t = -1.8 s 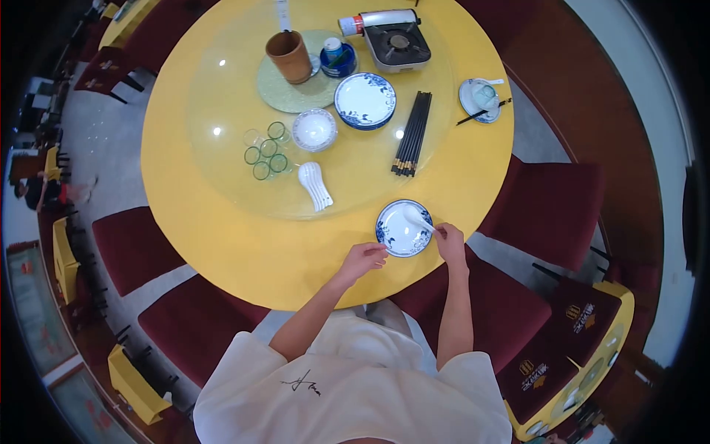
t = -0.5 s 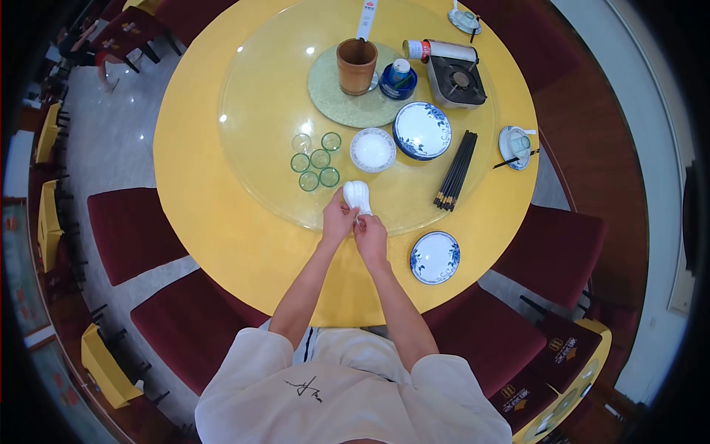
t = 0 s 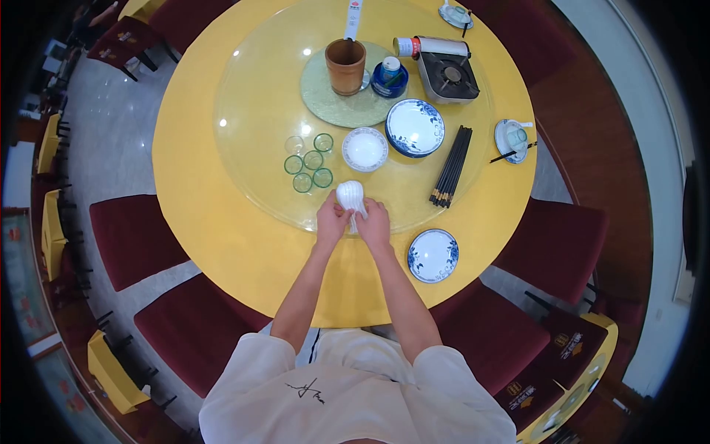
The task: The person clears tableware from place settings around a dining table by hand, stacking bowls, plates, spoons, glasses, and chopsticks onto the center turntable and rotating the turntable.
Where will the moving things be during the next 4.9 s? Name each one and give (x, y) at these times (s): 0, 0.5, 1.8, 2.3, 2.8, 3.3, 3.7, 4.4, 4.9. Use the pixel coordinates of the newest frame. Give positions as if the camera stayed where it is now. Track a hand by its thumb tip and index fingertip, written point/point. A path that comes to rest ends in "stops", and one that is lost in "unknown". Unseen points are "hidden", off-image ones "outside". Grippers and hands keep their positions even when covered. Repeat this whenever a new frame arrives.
blue-patterned white plate: (433, 255) (433, 255) (418, 127) (417, 128) (432, 125) stops
left hand: (351, 211)/(336, 190) (348, 220)/(336, 201) (399, 116)/(392, 109) (405, 119)/(392, 109) (412, 113)/(406, 95) (310, 237)/(294, 222) (330, 236)/(301, 220) (347, 249)/(316, 229) (370, 271)/(347, 242)
right hand: (359, 212)/(366, 200) (424, 242)/(429, 234) (438, 142)/(444, 134) (436, 143)/(445, 133) (444, 147)/(455, 140) (374, 259)/(386, 232) (383, 258)/(392, 230) (397, 252)/(404, 228) (419, 246)/(425, 227)

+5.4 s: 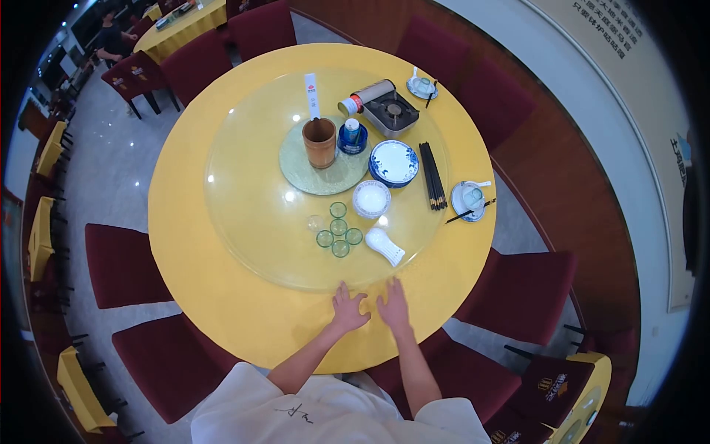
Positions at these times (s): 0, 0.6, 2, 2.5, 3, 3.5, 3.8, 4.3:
round glass turntable: (328, 179) (334, 198) (340, 221) (347, 223) (350, 224) (345, 229) (349, 224) (349, 224)
left hand: (368, 316)/(362, 293) (300, 321)/(294, 300) (317, 343)/(314, 325) (342, 354)/(338, 333) (351, 361)/(352, 339) (340, 368)/(341, 351) (350, 414)/(346, 410) outside
right hand: (379, 298)/(389, 281) (337, 333)/(348, 313) (365, 342)/(379, 327) (368, 350)/(380, 333) (382, 349)/(392, 333) (379, 418)/(380, 415) outside outside

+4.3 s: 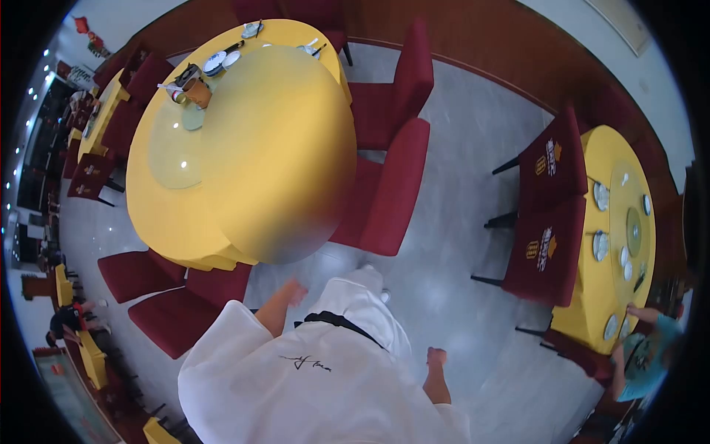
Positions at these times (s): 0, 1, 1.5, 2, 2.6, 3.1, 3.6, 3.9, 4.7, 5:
pair of black chopsticks: (317, 51) (317, 51) (317, 51) (317, 51) (317, 51) (301, 59) (314, 50) (289, 34) (224, 44) (221, 48)
left hand: (308, 291)/(305, 294) (435, 197)/(435, 205) (448, 113)/(446, 125) (430, 63)/(433, 70) (359, 29)/(359, 31) (321, 45)/(322, 49) (312, 46)/(313, 51) (281, 35)/(281, 38) (247, 32)/(249, 36) (267, 37)/(271, 40)
right hand: (431, 350)/(429, 355) (511, 150)/(510, 153) (474, 58)/(474, 59) (422, 14)/(424, 15) (326, 20)/(327, 24) (317, 45)/(321, 47) (325, 37)/(328, 36) (304, 24)/(307, 27) (235, 40)/(239, 40) (231, 47)/(233, 47)

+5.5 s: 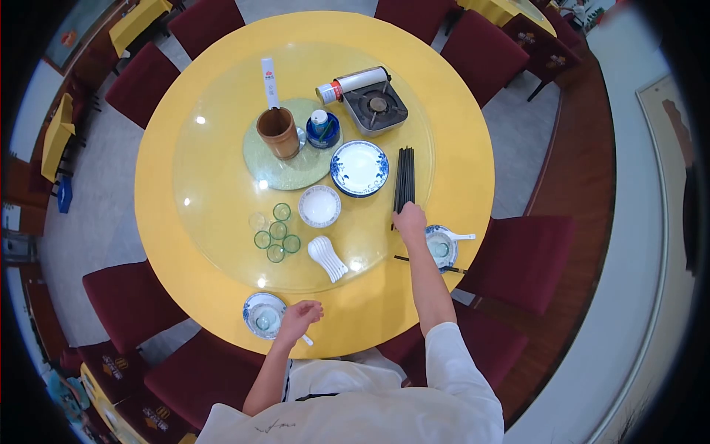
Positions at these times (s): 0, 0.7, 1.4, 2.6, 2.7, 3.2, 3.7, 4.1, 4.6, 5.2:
small green-tinted glass: (264, 321) (264, 321) (264, 320) (253, 255) stops
white ceramic spoon: (306, 337) (306, 337) (306, 337) (306, 337) (306, 337) (294, 326) (295, 330) (309, 277) (313, 256) (322, 250)
left hand: (318, 307)/(320, 306) (274, 332)/(276, 329) (262, 331)/(250, 317) (237, 286)/(232, 270) (235, 300)/(233, 288) (275, 332)/(276, 322) (288, 335)/(288, 326) (307, 294)/(301, 282) (312, 261)/(305, 254) (320, 257)/(311, 249)
right hand: (397, 213)/(406, 212) (388, 203)/(404, 196) (266, 329)/(271, 311) (261, 301)/(257, 287) (282, 324)/(285, 312) (299, 340)/(303, 335) (302, 339)/(305, 334) (317, 295)/(322, 292) (321, 275)/(325, 271) (327, 268)/(335, 248)

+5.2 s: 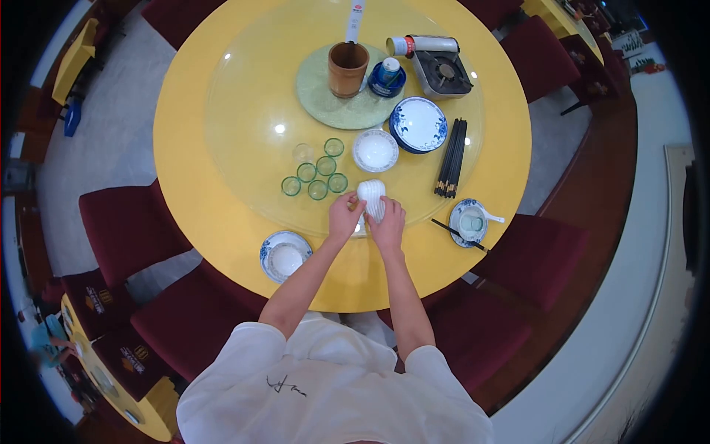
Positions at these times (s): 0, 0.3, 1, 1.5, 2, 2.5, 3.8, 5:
small white bowl: (285, 260) (285, 260) (302, 258) (382, 171) (378, 151) stops
blue-patterned white plate: (286, 256) (286, 256) (286, 256) (286, 256) (286, 256) (286, 256) (348, 256) (422, 122)
left hand: (366, 202)/(356, 193) (327, 238)/(324, 231) (286, 265)/(280, 253) (371, 172)/(364, 152) (370, 150)/(366, 137) (357, 156)/(353, 141) (313, 255)/(318, 244) (406, 110)/(399, 106)
right hand: (370, 216)/(384, 197) (356, 232)/(364, 221) (316, 259)/(321, 247) (399, 179)/(406, 170) (394, 156)/(401, 146) (395, 168)/(407, 154) (375, 262)/(383, 255) (446, 132)/(450, 129)

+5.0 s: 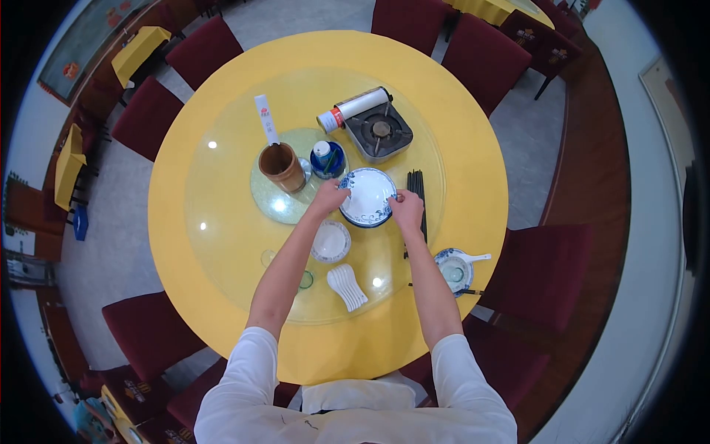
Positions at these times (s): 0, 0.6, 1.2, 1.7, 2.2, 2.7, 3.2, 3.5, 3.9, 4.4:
pair of black chopsticks: (457, 291) (457, 291) (457, 291) (450, 289) (431, 295) (418, 228) (411, 218) (410, 216) (409, 216) hidden
left hand: (347, 191)/(342, 186) (353, 197)/(343, 189) (387, 302)/(389, 297) (413, 282)/(416, 283) (413, 274)/(414, 274) (424, 237)/(414, 229) (412, 232)/(406, 218) (410, 231)/(407, 216) (411, 230)/(408, 218) (416, 228)/(410, 217)
right hand: (391, 199)/(397, 193) (393, 202)/(396, 196) (451, 310)/(453, 307) (488, 289)/(487, 288) (464, 322)/(460, 320) (420, 266)/(417, 270) (410, 250)/(414, 255) (426, 236)/(433, 225) (422, 240)/(427, 227) (425, 243)/(431, 231)

